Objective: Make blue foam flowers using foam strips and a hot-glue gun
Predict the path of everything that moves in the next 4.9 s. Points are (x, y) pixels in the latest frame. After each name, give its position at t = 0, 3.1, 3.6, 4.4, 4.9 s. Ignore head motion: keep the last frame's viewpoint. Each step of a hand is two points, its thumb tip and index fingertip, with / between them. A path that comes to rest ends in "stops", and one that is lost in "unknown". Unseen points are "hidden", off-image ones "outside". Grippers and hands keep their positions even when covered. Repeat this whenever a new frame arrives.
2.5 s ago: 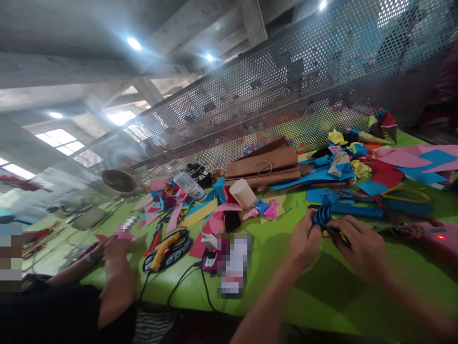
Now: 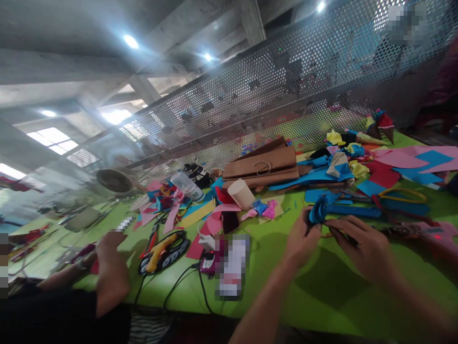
pink hot-glue gun: (434, 234) (379, 230) (379, 230) (387, 230) (442, 236)
right hand: (333, 230)/(323, 224) (370, 248)/(376, 250) (370, 246)/(360, 233) (379, 248)/(384, 253) (441, 241)/(425, 248)

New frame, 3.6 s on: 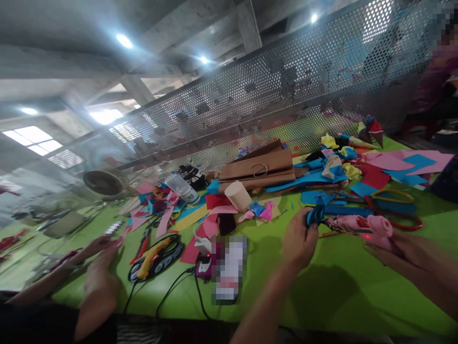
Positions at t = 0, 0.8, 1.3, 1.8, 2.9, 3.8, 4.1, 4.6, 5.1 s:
pink hot-glue gun: (372, 228) (380, 228) (428, 232) (417, 235) stops
right hand: (365, 243)/(355, 232) (373, 245)/(377, 250) (428, 237)/(414, 245) (382, 241)/(375, 236) (327, 227)/(320, 226) (333, 229)/(321, 227) (332, 230)/(322, 228) stops

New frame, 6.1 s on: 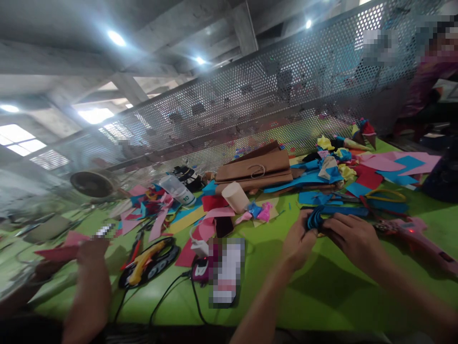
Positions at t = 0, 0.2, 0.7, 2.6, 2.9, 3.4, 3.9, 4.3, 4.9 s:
blue foam flower: (314, 220) (315, 220) (314, 217) (303, 205) (295, 199) (297, 198) (298, 198) (297, 199) (302, 203)
left hand: (315, 232)/(319, 218) (315, 232)/(319, 218) (314, 230)/(315, 215) (312, 224)/(309, 209) (309, 214)/(301, 206) (308, 211)/(303, 208) (308, 213)/(305, 208) (306, 214)/(303, 208) (311, 220)/(303, 208)
right hand: (324, 229)/(322, 229) (324, 229)/(321, 229) (327, 230)/(324, 226) (316, 207)/(314, 204) (305, 212)/(301, 210) (307, 212)/(302, 208) (306, 216)/(299, 210) (306, 216)/(299, 211) (300, 218)/(301, 209)

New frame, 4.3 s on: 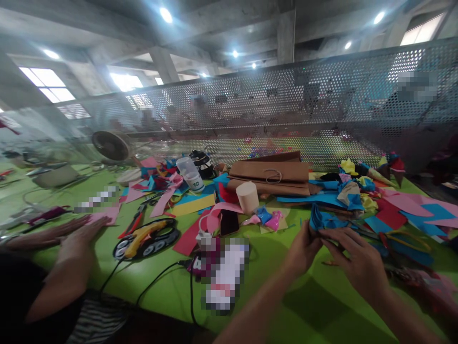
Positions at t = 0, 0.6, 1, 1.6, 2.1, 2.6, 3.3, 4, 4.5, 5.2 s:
left hand: (327, 238)/(321, 230) (328, 245)/(321, 230) (322, 250)/(316, 228) (320, 235)/(313, 237) (317, 236)/(314, 239) (318, 237)/(314, 236) (319, 238)/(314, 233) (317, 239)/(316, 231) (319, 240)/(317, 226) (329, 240)/(321, 225)
right hand: (327, 241)/(321, 234) (319, 241)/(318, 230) (319, 242)/(318, 236) (320, 241)/(322, 238) (318, 240)/(320, 236) (319, 240)/(321, 237) (318, 241)/(321, 240) (317, 243)/(320, 238) (320, 242)/(322, 237) (323, 243)/(324, 230)

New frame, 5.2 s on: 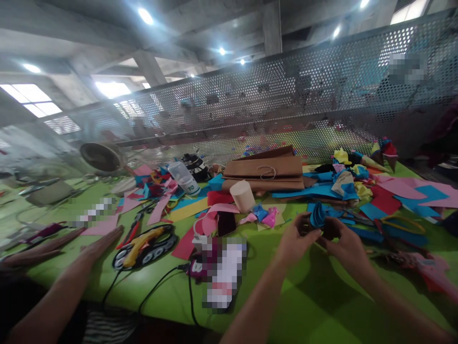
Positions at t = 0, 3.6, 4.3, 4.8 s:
blue foam flower: (318, 217) (308, 233) (320, 234) (310, 225)
right hand: (318, 234)/(319, 222) (318, 231)/(308, 231) (312, 231)/(312, 234) (317, 214)/(316, 205)

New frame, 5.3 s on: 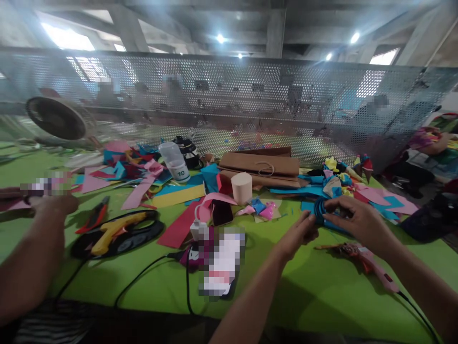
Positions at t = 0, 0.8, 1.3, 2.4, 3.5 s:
right hand: (326, 212)/(328, 211) (323, 222)/(321, 222) (324, 221)/(322, 224) (327, 223)/(326, 226) (325, 226)/(321, 226)

